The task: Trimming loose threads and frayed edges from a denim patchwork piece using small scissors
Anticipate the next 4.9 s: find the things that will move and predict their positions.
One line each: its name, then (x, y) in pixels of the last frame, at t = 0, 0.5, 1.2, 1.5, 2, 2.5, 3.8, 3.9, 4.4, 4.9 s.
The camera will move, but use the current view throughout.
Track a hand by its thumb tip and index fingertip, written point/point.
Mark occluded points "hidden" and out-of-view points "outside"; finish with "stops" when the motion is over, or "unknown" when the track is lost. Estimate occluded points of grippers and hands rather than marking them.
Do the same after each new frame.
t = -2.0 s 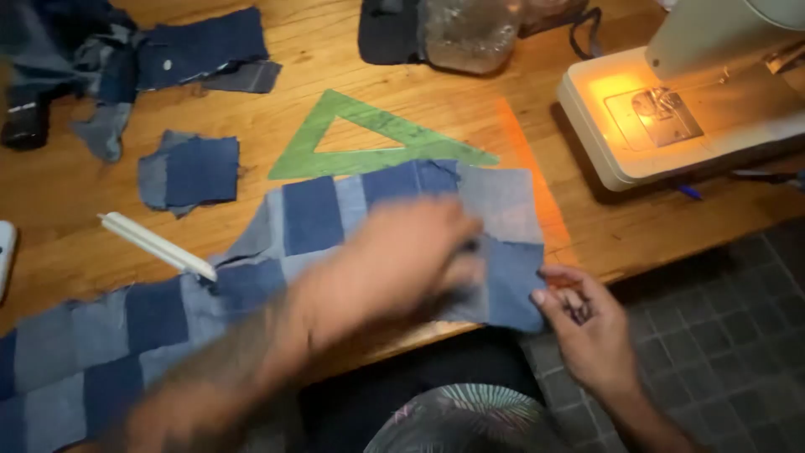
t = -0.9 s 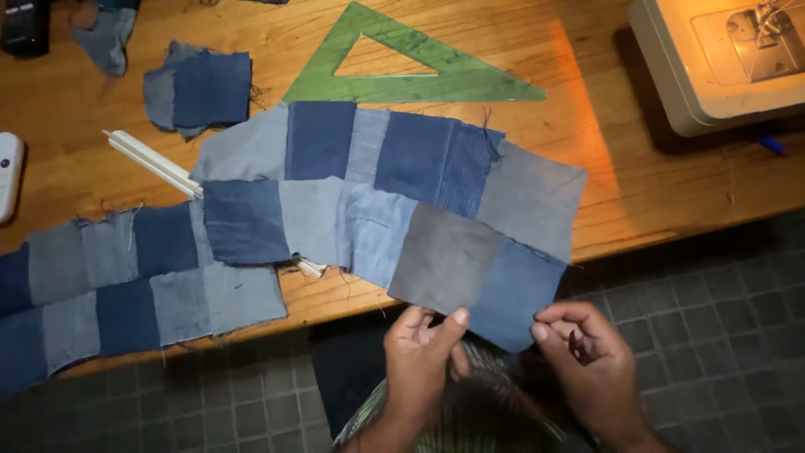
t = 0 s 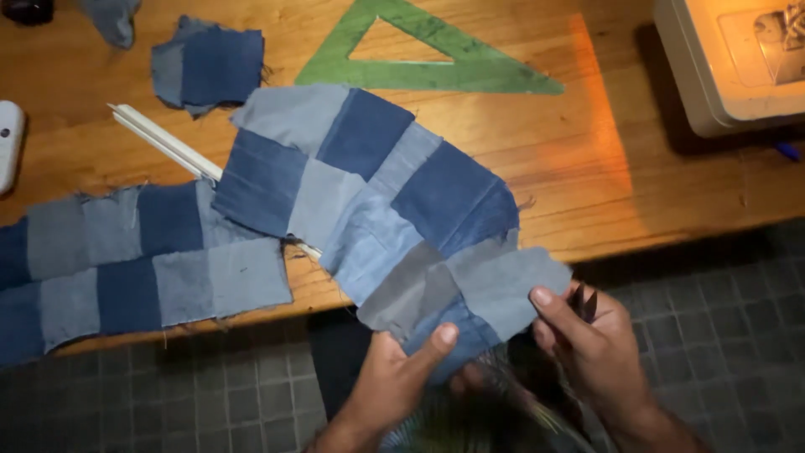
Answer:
curved denim patchwork piece: (390, 214) (393, 219) (389, 217) (386, 215) (392, 218) (391, 217) (387, 217) (388, 218) (371, 214) (389, 215)
small thread snips: (582, 310) (572, 336) (586, 386) (570, 379) (546, 370) (527, 363) (485, 350) (484, 350) (496, 338) (491, 356)
left hand: (451, 324)/(456, 294) (468, 362)/(468, 329) (458, 321)/(464, 395) (457, 321)/(458, 345) (462, 319)/(499, 350) (434, 315)/(453, 278) (454, 322)/(504, 308) (451, 319)/(504, 309) (445, 318)/(491, 305) (440, 311)/(502, 313)
right hand: (539, 291)/(557, 333) (526, 319)/(530, 370) (523, 364)/(547, 360) (492, 352)/(485, 339) (500, 357)/(496, 330) (526, 373)/(494, 348) (487, 337)/(487, 372) (486, 336)/(491, 376) (496, 321)/(505, 358) (484, 346)/(487, 375)

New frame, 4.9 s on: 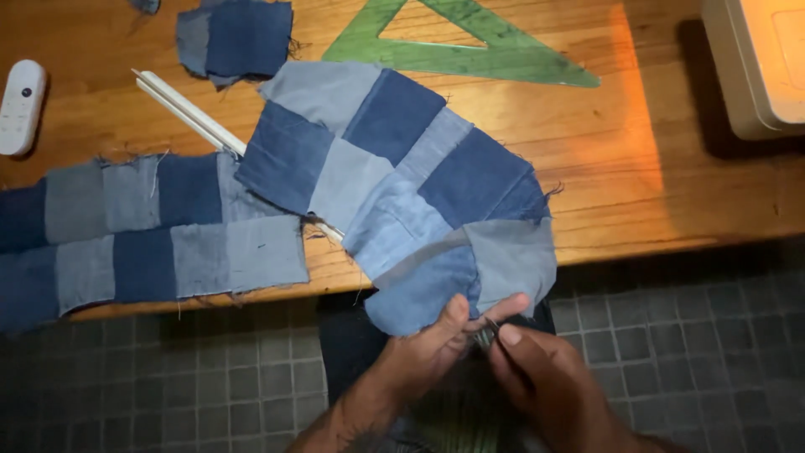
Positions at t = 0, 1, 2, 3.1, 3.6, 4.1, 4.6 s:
left hand: (460, 297)/(521, 304) (482, 315)/(525, 304) (468, 305)/(520, 287) (482, 314)/(527, 278) (481, 310)/(522, 275) (484, 316)/(529, 280) (489, 320)/(531, 279)
right hand: (498, 337)/(500, 365) (497, 327)/(499, 368) (492, 350)/(496, 330) (496, 346)/(503, 330) (498, 329)/(502, 368) (504, 319)/(509, 360) (506, 321)/(508, 359)

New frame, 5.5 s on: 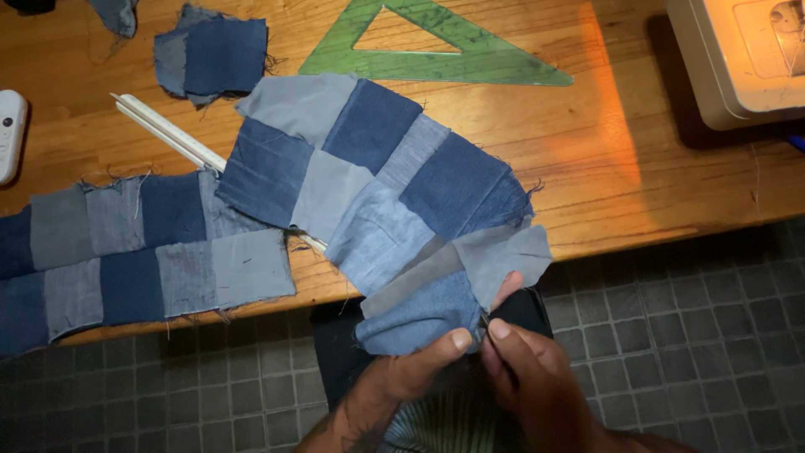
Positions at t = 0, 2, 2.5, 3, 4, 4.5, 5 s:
left hand: (466, 334)/(509, 281) (435, 292)/(501, 272) (467, 344)/(505, 305) (478, 316)/(478, 299) (467, 331)/(507, 298) (472, 335)/(505, 293) (475, 332)/(501, 284)
right hand: (490, 326)/(493, 364) (496, 327)/(505, 370) (492, 321)/(501, 365) (499, 325)/(508, 368) (496, 333)/(495, 372) (495, 327)/(503, 369) (497, 329)/(508, 373)

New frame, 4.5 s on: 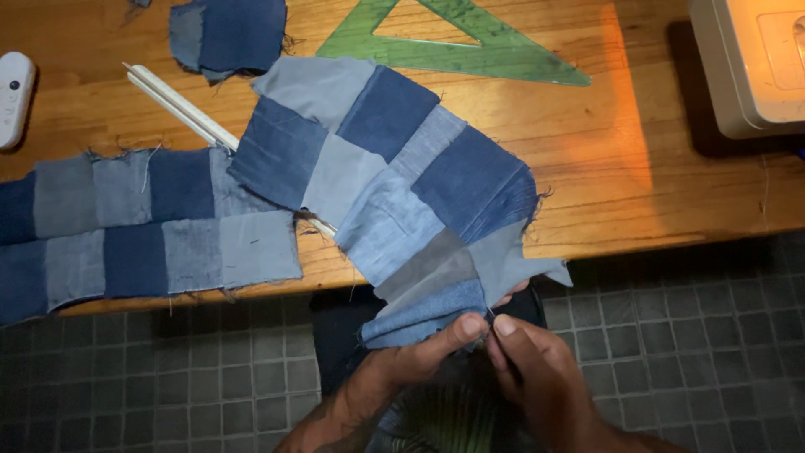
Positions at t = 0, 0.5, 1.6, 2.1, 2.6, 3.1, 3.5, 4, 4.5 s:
left hand: (481, 324)/(514, 286) (484, 321)/(511, 276) (463, 315)/(473, 285) (444, 304)/(451, 279) (468, 324)/(467, 282) (476, 325)/(495, 275) (475, 326)/(504, 280) (472, 328)/(501, 281) (472, 331)/(506, 277)

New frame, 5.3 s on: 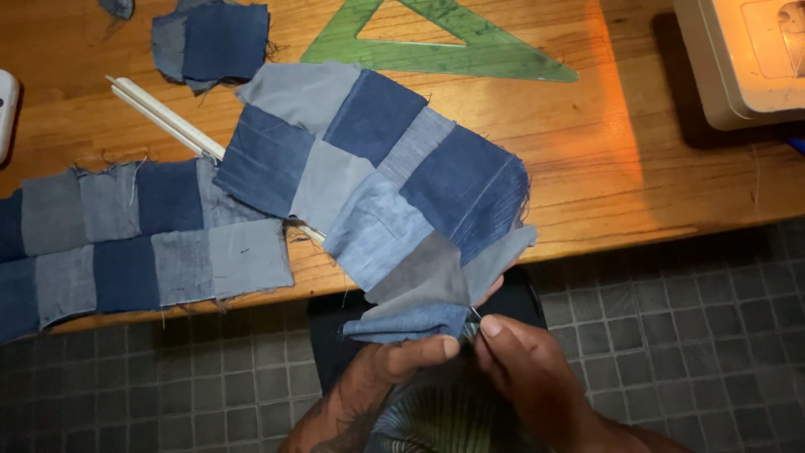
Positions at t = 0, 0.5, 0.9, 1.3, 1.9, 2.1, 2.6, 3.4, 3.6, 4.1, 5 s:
small thread snips: (483, 330) (527, 328) (537, 270) (558, 286) (564, 307) (562, 323) (507, 323) (499, 315) (503, 321) stops
left hand: (452, 343)/(491, 281) (447, 337)/(487, 309) (428, 300)/(429, 318) (460, 340)/(488, 311) (452, 281)/(489, 274) (449, 279)/(505, 273) (451, 281)/(510, 265) (456, 286)/(516, 269) (454, 286)/(518, 271) (463, 289)/(522, 270) (442, 287)/(481, 281)
right hand: (487, 321)/(492, 366) (488, 333)/(498, 325) (528, 276)/(498, 249) (544, 269)/(510, 246) (544, 294)/(542, 261) (570, 334)/(531, 307) (508, 312)/(502, 346) (501, 306)/(503, 350) (506, 307)/(499, 354) (502, 305)/(495, 352) (487, 333)/(498, 321)

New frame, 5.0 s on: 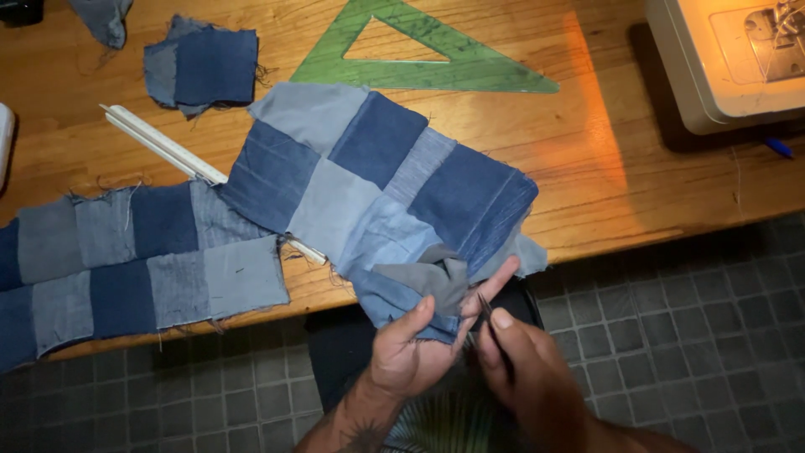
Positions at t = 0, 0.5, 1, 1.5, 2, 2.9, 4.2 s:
small thread snips: (494, 331) (487, 330) (486, 328) (520, 313) (539, 306) (509, 344) (493, 330)
left hand: (433, 298)/(472, 290) (437, 298)/(486, 253) (439, 302)/(486, 257) (428, 314)/(449, 288) (455, 328)/(482, 321) (452, 311)/(481, 294) (448, 314)/(485, 298)
right hand: (483, 340)/(493, 329) (477, 333)/(476, 336) (483, 304)/(482, 351) (481, 322)/(491, 275) (518, 288)/(514, 260) (509, 364)/(494, 369) (493, 328)/(510, 365)

